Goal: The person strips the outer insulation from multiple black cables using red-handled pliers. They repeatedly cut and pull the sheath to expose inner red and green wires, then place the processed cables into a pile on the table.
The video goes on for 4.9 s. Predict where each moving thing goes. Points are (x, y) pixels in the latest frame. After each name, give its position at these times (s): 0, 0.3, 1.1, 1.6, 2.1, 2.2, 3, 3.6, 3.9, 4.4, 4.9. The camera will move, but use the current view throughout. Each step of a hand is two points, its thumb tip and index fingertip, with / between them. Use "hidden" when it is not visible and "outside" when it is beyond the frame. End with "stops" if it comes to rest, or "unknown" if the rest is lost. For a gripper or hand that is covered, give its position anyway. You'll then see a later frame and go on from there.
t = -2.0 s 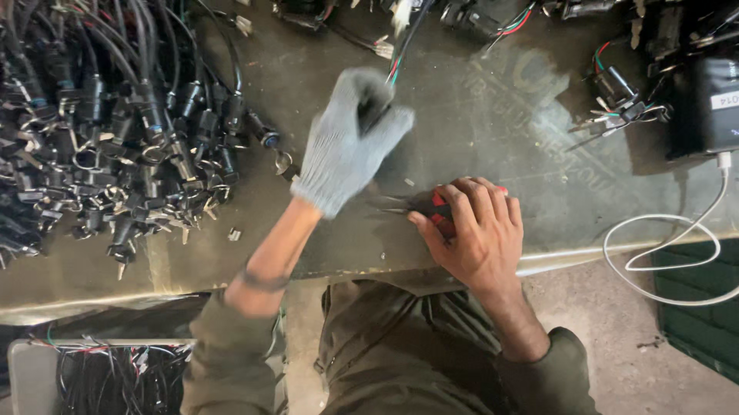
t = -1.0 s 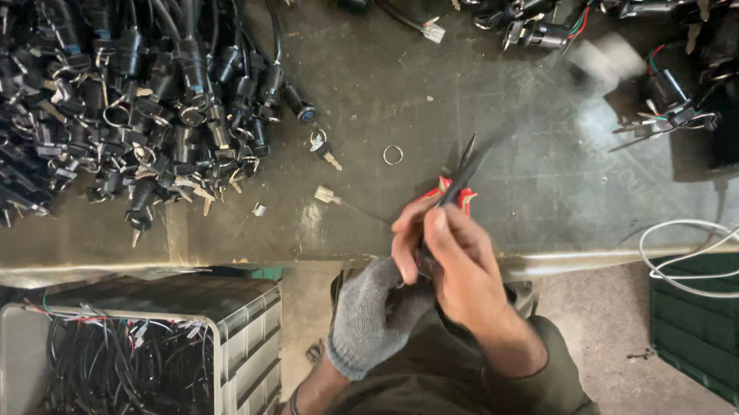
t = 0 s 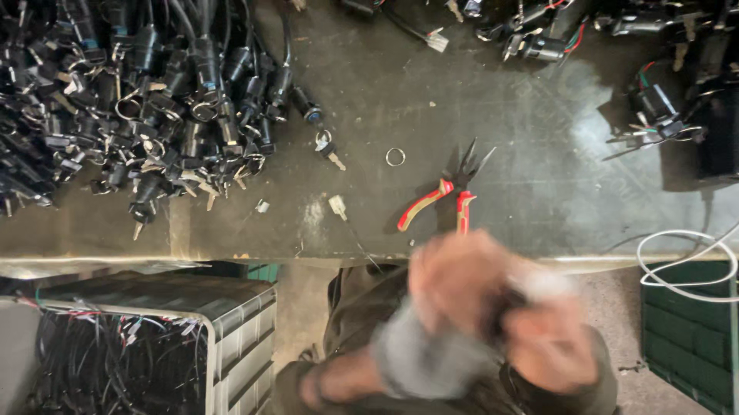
red-handled pliers: (456, 188) (456, 188) (456, 188) (456, 188) (456, 188) (456, 188) (456, 188) (501, 186) (507, 236) (462, 241) (457, 243)
black ignition switch cable: (505, 309) (529, 314) (367, 235) (365, 223) (375, 194) (378, 200) (361, 176) (435, 164) (481, 169) (493, 204) (476, 172)
left hand: (514, 277)/(506, 260) (489, 354)/(488, 327) (435, 262)/(404, 213) (447, 264)/(436, 231) (456, 283)/(466, 236) (453, 281)/(458, 235) (373, 225)/(389, 199) (403, 240)/(431, 214) (419, 248)/(442, 219) (411, 269)/(408, 220) (439, 281)/(418, 212)
right hand: (538, 321)/(469, 311) (711, 249)/(647, 297) (452, 253)/(448, 222) (460, 259)/(453, 226) (459, 267)/(448, 253) (456, 268)/(442, 254) (418, 246)/(431, 205) (488, 202)/(517, 180) (464, 259)/(454, 232) (438, 233)/(466, 227) (448, 254)/(450, 228)

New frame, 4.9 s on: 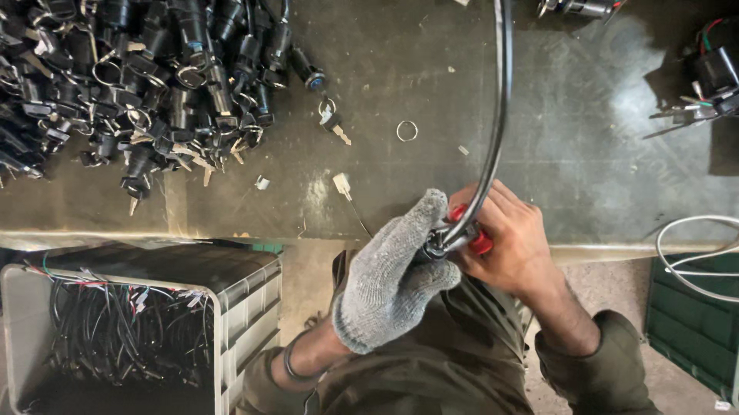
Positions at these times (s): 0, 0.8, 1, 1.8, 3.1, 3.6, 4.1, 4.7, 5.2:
red-handled pliers: (468, 231) (514, 233) (523, 226) (513, 236) (486, 236) (493, 231) (474, 152) stops
black ignition switch cable: (494, 156) (523, 151) (536, 192) (555, 139) (576, 235) (572, 137) hidden hidden hidden
black ignition switch cable: hidden hidden hidden hidden hidden hidden hidden (469, 144) (376, 242)
left hand: (448, 271)/(428, 199) (451, 281)/(462, 200) (449, 289)/(476, 217) (476, 286)/(466, 194) (489, 330)/(505, 237) (463, 273)/(455, 187) (122, 38)/outside (420, 200)/(421, 153) (405, 239)/(420, 217)
right hand: (457, 238)/(461, 212) (491, 199)/(512, 193) (507, 184)/(546, 195) (501, 235)/(504, 199) (451, 244)/(487, 228) (481, 223)/(491, 204) (631, 27)/outside (431, 217)/(447, 178) (424, 265)/(406, 248)

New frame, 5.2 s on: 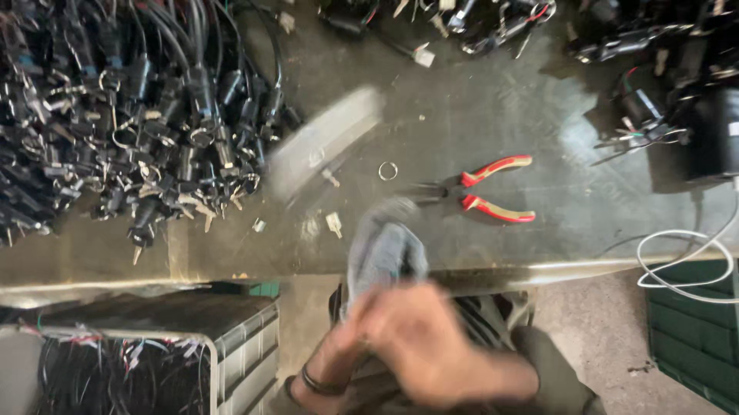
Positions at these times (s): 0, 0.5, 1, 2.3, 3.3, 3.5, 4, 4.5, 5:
red-handled pliers: (469, 191) (469, 191) (469, 191) (469, 191) (469, 191) (469, 191) (469, 179) (445, 227) (442, 236)
black ignition switch cable: (375, 277) (410, 260) (527, 320) (345, 246) (305, 283) (340, 136) (349, 143) (456, 145) (433, 139)
left hand: (405, 273)/(419, 249) (401, 272)/(412, 261) (499, 356)/(497, 324) (438, 258)/(429, 229) (404, 287)/(413, 260) (396, 230)/(399, 218) (343, 219)/(360, 195) (371, 257)/(384, 207) (401, 274)/(374, 199)
right hand: (428, 296)/(408, 278) (410, 283)/(430, 267) (714, 237)/(671, 272) (454, 255)/(449, 224) (433, 288)/(415, 277) (419, 246)/(410, 224) (444, 204)/(477, 153) (421, 236)/(430, 203) (428, 242)/(425, 215)

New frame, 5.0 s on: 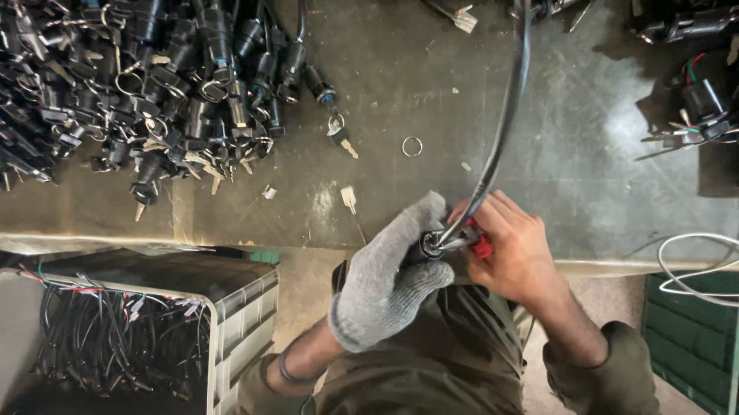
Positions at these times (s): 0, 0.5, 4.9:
red-handled pliers: (471, 236) (482, 249) (505, 186)
black ignition switch cable: (494, 159) (522, 173) hidden
right hand: (464, 244)/(466, 220) (466, 249)/(483, 235) outside

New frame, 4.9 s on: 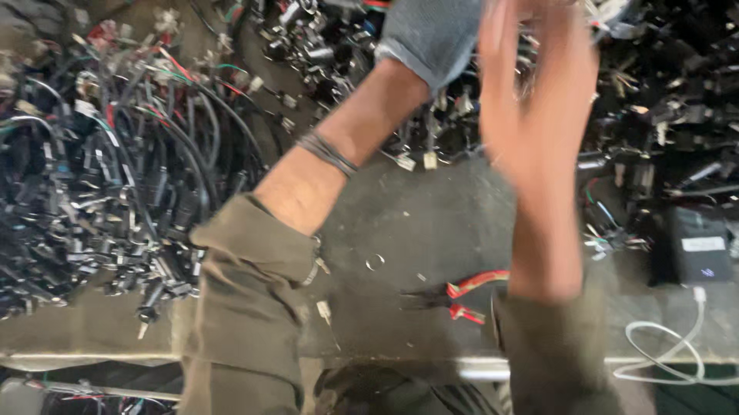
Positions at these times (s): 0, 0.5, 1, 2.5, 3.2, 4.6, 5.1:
black ignition switch cable: hidden hidden hidden hidden hidden (428, 224) (396, 321)
bunch of switch cables with exposed red wires: (485, 58) (465, 94) (450, 121) (432, 180) (425, 166) (388, 244) (388, 244)
pile of black ignition switches with keys: (110, 202) (110, 202) (110, 202) (110, 202) (117, 214) (88, 250) (88, 250)

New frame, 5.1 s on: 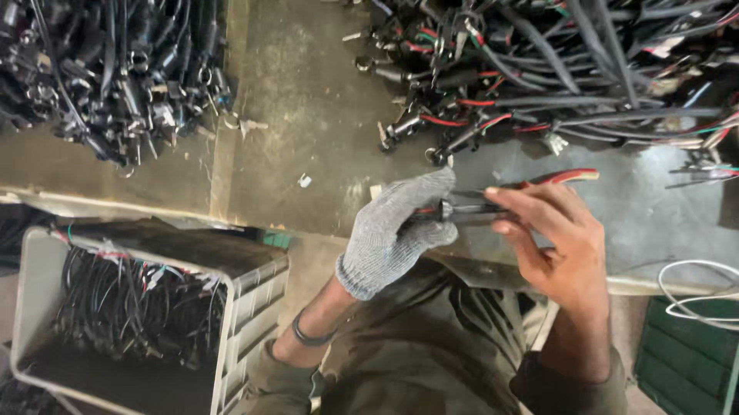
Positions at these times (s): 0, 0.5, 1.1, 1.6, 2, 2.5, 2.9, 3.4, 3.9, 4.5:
black ignition switch cable: (468, 209) (453, 232) (478, 269) (449, 266) (362, 211) (353, 256) (370, 226) (374, 206) (453, 175) (418, 263)
left hand: (452, 235)/(444, 184) (452, 273)/(436, 182) (447, 275)/(453, 238) (428, 302)/(429, 299) (439, 249)/(434, 233) (457, 269)/(447, 249) (463, 254)/(466, 233) (467, 264)/(455, 221) (469, 260)/(473, 224) (470, 294)/(474, 284)
right hand: (506, 213)/(498, 189) (472, 241)/(478, 228) (496, 255)/(531, 229) (589, 182)/(635, 141) (461, 266)/(457, 235) (480, 260)/(473, 223) (478, 258)/(481, 227) (481, 261)/(478, 232) (479, 259)/(469, 261) (467, 294)/(443, 263)

